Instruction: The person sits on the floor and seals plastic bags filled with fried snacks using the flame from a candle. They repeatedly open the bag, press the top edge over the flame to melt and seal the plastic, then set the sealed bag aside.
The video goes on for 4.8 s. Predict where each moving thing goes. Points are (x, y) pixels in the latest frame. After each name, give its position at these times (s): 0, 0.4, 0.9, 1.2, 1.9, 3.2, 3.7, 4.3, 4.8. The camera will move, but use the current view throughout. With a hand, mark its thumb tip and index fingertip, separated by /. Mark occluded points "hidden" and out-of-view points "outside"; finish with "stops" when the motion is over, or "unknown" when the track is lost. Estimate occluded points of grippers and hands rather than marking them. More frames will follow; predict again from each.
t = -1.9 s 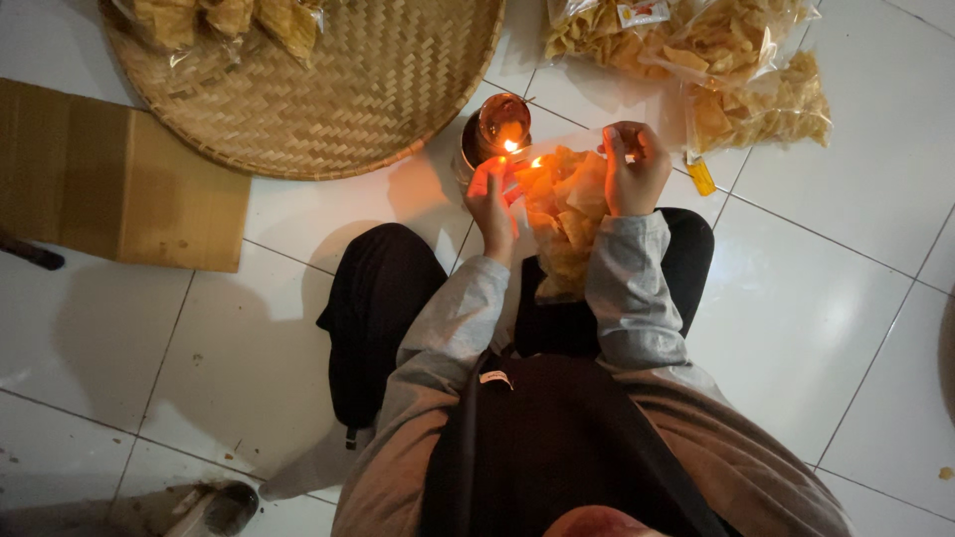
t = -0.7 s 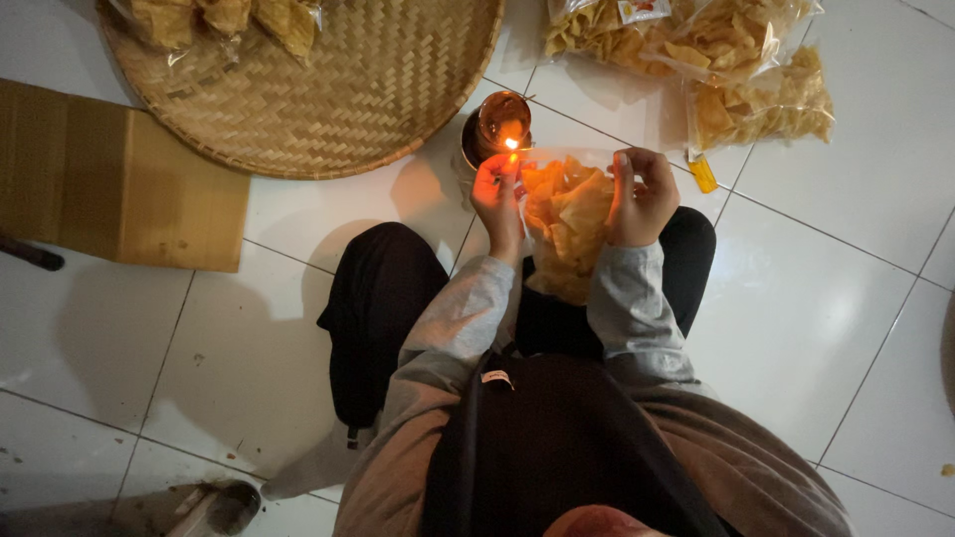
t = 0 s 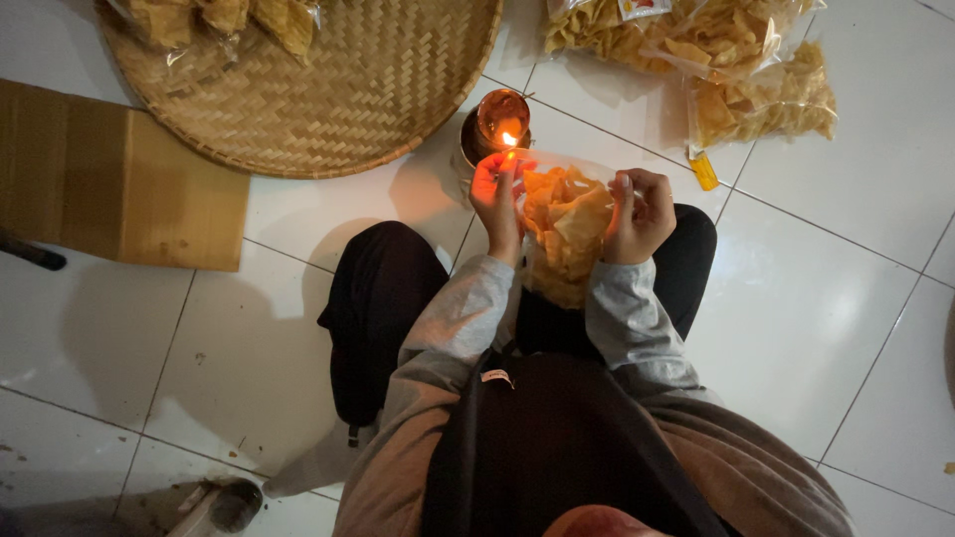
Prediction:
clear plastic bag of fried chips: (564, 228) (564, 231) (580, 247) (595, 268) (607, 272) outside outside outside outside
clear plastic bag of fried chips: (764, 101) (764, 101) (764, 101) (764, 101) (764, 101) (764, 101) (764, 101) (793, 114) (790, 94)
left hand: (509, 159)/(509, 159) (506, 161)/(510, 159) (520, 168)/(520, 165) (566, 190)/(564, 185) (575, 199)/(573, 194) (549, 224)/(546, 223) (550, 223)/(548, 222) (551, 220)/(549, 218) (478, 188)/(476, 184)
right hand: (625, 177)/(625, 178) (627, 185)/(625, 187) (661, 199)/(669, 203) (623, 213)/(636, 187) (666, 249)/(672, 244) outside outside (749, 121)/(764, 120) (738, 107)/(757, 104)

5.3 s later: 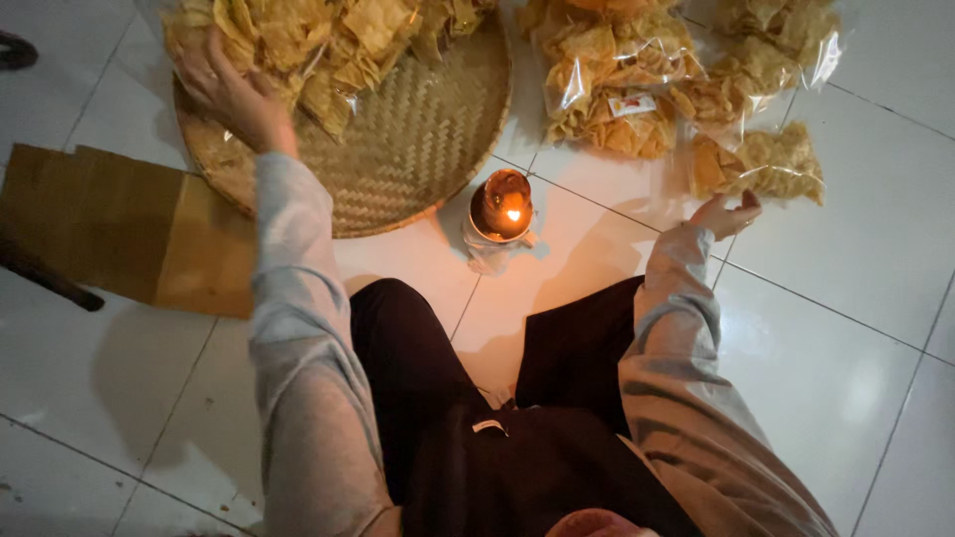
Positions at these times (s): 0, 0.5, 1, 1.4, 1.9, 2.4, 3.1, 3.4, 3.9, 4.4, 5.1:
clear plastic bag of fried chips: (206, 45) (200, 63) (343, 182) (528, 298) (539, 308) (512, 318) (548, 297) (547, 292) (539, 290) (526, 274) (506, 287)
clear plastic bag of fried chips: (755, 164) (783, 157) (763, 153) stops
left hand: (250, 67)/(204, 28) (146, 56)/(129, 46) (212, 145)/(205, 141) (463, 276)/(453, 269) (505, 296)/(502, 298) (499, 367)/(462, 278) (538, 344)/(508, 246) (526, 300)/(507, 243) (530, 331)/(501, 244) (493, 289)/(472, 244) (442, 290)/(468, 258)
right hand: (740, 163)/(765, 157) (741, 168)/(769, 161) (714, 182)/(738, 171) (550, 355)/(530, 274) (542, 333)/(533, 262) (532, 334)/(521, 272) (553, 343)/(562, 242) (554, 335)/(567, 231) (546, 329)/(565, 239) (585, 246)/(560, 233) (558, 254)/(526, 248)

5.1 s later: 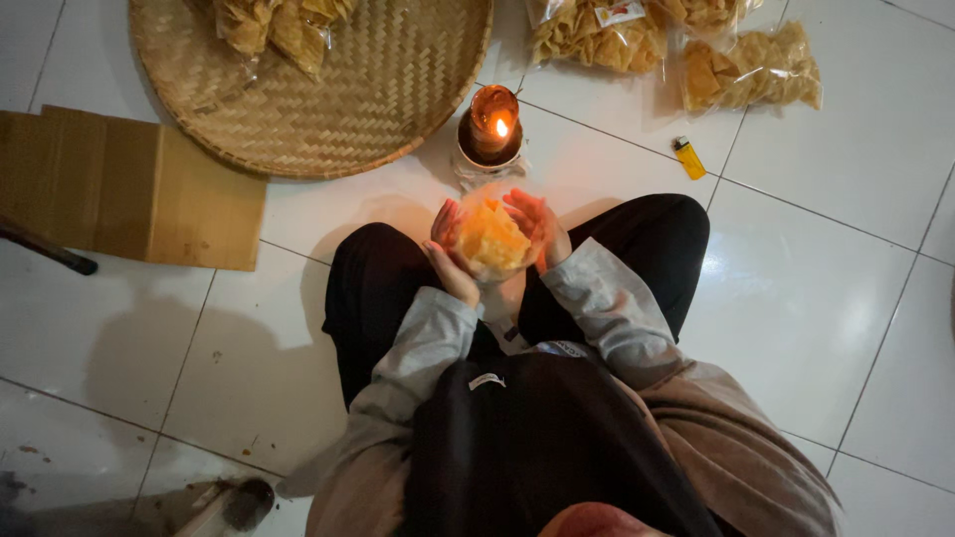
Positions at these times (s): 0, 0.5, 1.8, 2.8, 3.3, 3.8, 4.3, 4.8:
clear plastic bag of fried chips: (491, 236) (497, 248) (503, 236) (503, 231) (491, 236) (506, 217) (507, 226) (518, 246)
left hand: (424, 242)/(450, 208) (436, 239)/(470, 219) (451, 246)/(459, 194) (454, 247)/(467, 217) (449, 243)/(456, 205) (498, 270)/(472, 175) (506, 282)/(469, 184) (525, 303)/(476, 216)
right hand: (544, 200)/(511, 195) (513, 204)/(471, 215) (565, 220)/(515, 194) (500, 290)/(503, 205) (498, 291)/(502, 210) (533, 260)/(529, 188) (535, 251)/(524, 176) (520, 198)/(486, 230)

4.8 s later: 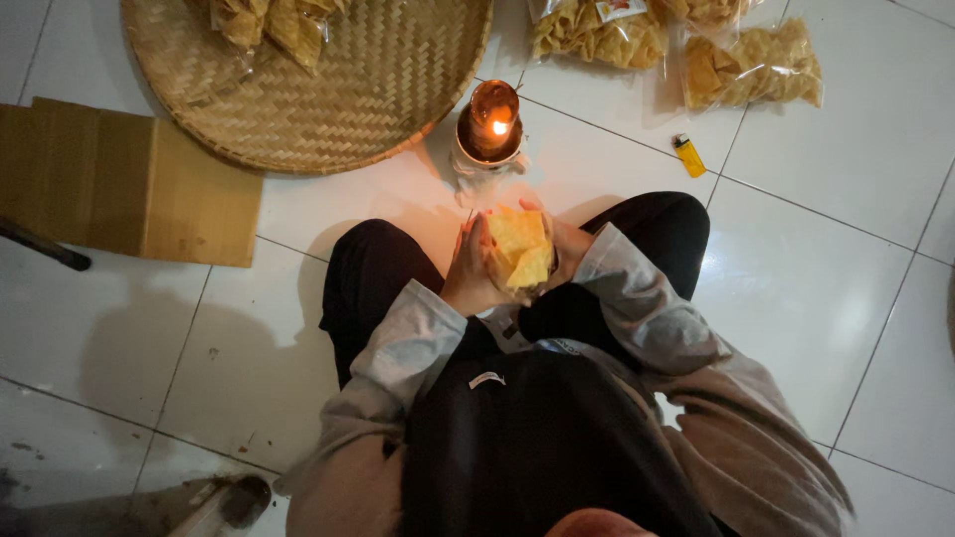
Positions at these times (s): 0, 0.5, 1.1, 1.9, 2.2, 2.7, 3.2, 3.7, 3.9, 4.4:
clear plastic bag of fried chips: (519, 248) (534, 241) (534, 227) (540, 226) (540, 230) (539, 226) (543, 223) (551, 227) (550, 220) (553, 228)
left hand: (527, 305)/(477, 218) (522, 280)/(503, 185) (525, 257)/(503, 186) (532, 277)/(496, 186) (534, 263)/(497, 190) (539, 268)/(498, 189) (534, 269)/(502, 190) (544, 258)/(510, 191) (539, 254)/(507, 190) (547, 284)/(513, 194)
right hand: (522, 199)/(487, 232) (554, 186)/(508, 207) (538, 258)/(558, 172) (571, 267)/(573, 159) (567, 217)/(564, 179) (568, 218)/(565, 208) (556, 222)/(551, 209) (566, 201)/(561, 184) (591, 203)/(589, 185) (592, 194)/(590, 182)

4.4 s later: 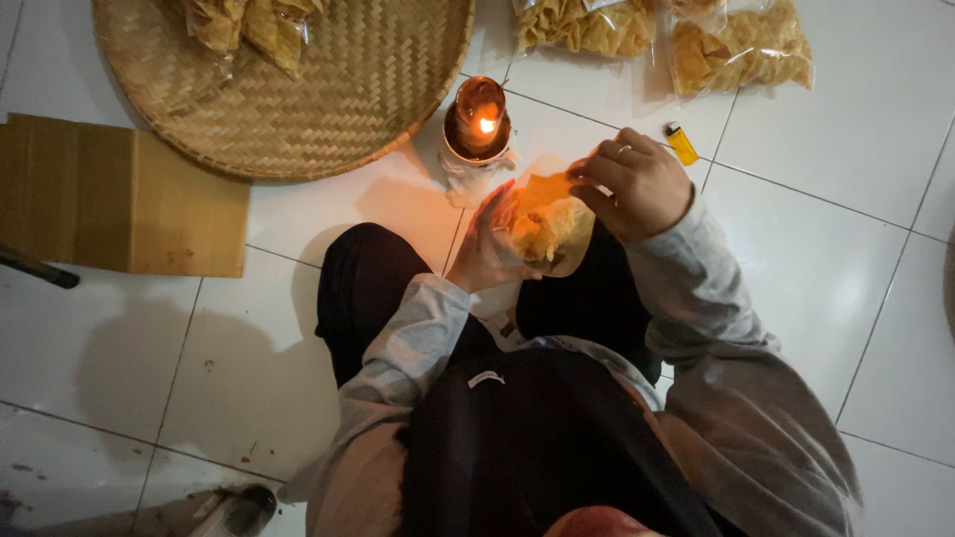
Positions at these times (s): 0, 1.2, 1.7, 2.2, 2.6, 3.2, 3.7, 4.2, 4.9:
clear plastic bag of fried chips: (543, 222) (539, 215) (541, 225) (542, 233) (548, 228) (542, 227) (539, 207) (517, 219) (519, 214)
left hand: (539, 279)/(501, 189) (537, 268)/(500, 191) (516, 245)/(507, 190) (539, 267)/(517, 194) (541, 269)/(505, 195) (543, 275)/(506, 188) (543, 236)/(527, 175) (497, 186)/(490, 189) (490, 193)/(480, 195)
right hand: (581, 189)/(579, 175) (563, 219)/(570, 209) (562, 225)/(562, 218) (544, 196)/(539, 180) (595, 188)/(600, 180) (563, 234)/(573, 220) (555, 245)/(556, 150) (534, 177)/(532, 173) (544, 215)/(542, 183)

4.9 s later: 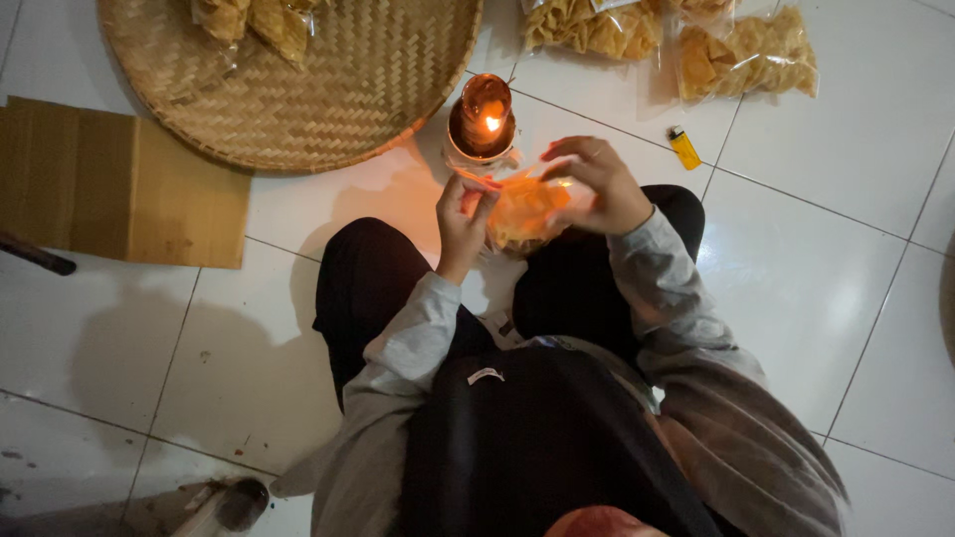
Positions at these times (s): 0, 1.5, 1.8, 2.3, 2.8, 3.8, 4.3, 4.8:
clear plastic bag of fried chips: (525, 212) (518, 227) (516, 237) (522, 240) (521, 222) (512, 200) (532, 224) (531, 232)
left hand: (496, 190)/(486, 192) (454, 248)/(444, 250) (478, 258)/(471, 249) (464, 251)/(465, 250) (460, 238)/(462, 238) (487, 234)/(492, 202) (526, 269)/(504, 182) (533, 275)/(506, 180)
right hand: (551, 213)/(550, 181) (602, 236)/(582, 221) (596, 252)/(566, 239) (593, 232)/(574, 231) (585, 214)/(575, 215) (529, 295)/(519, 250) (580, 257)/(558, 160) (542, 224)/(536, 211)

